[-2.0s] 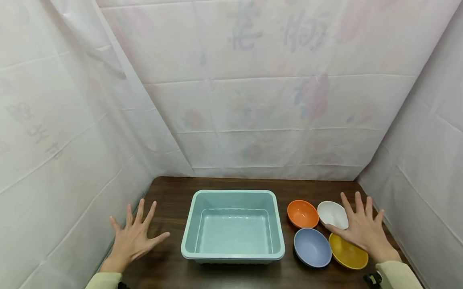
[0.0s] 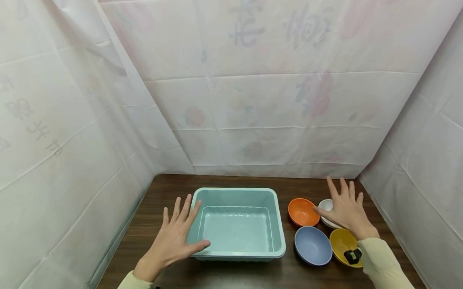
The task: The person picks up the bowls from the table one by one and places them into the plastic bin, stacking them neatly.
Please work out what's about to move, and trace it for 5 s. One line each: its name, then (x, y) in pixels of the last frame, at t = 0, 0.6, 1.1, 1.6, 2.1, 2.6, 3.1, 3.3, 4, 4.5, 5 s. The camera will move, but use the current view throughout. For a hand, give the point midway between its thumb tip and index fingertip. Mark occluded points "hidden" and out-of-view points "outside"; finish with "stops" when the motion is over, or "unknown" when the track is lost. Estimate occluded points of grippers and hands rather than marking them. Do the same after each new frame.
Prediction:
left hand: (199, 223) (209, 228) (212, 229) (213, 231) (214, 231) (212, 230) (206, 228) stops
right hand: (316, 192) (310, 190) (305, 189) (299, 185) (287, 187) (284, 195) (285, 198) unknown

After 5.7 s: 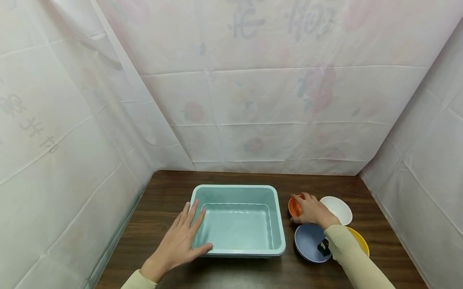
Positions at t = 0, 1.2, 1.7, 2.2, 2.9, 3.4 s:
orange bowl: (303, 209) (306, 192) (299, 181) (288, 177) (266, 184) (248, 191)
right hand: (286, 209) (288, 191) (281, 180) (270, 177) (246, 187) (229, 196)

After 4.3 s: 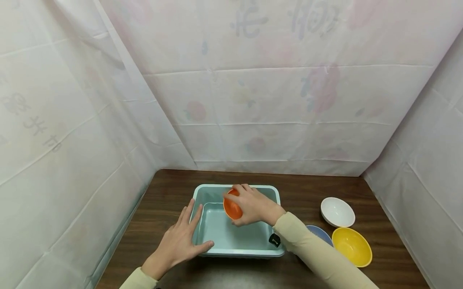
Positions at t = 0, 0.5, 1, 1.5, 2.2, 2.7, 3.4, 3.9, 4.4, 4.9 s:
orange bowl: (239, 204) (237, 207) (235, 210) (234, 215) (230, 218) stops
right hand: (221, 210) (218, 214) (217, 217) (216, 221) (212, 224) (212, 225) (213, 228) (213, 228) (213, 222) (214, 210)

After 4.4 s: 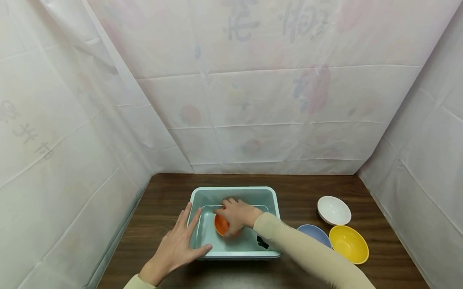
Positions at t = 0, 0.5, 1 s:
right hand: (211, 225) (212, 212) (229, 196)

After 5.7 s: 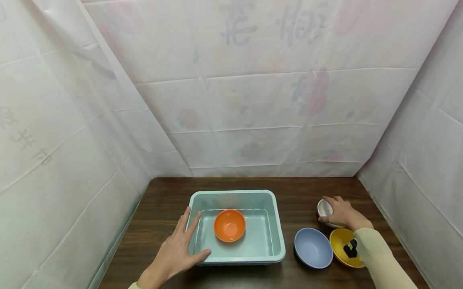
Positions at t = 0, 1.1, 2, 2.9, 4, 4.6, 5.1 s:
white bowl: (333, 213) (328, 205) (318, 197) (305, 190) (279, 185) (263, 188) (250, 195)
right hand: (317, 209) (312, 203) (301, 196) (288, 190) (262, 187) (246, 192) (233, 200)

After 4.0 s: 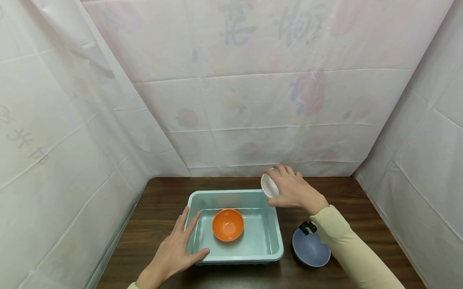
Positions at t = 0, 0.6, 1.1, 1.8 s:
white bowl: (278, 184) (261, 188) (248, 194) (238, 203)
right hand: (260, 187) (244, 191) (231, 199) (222, 209)

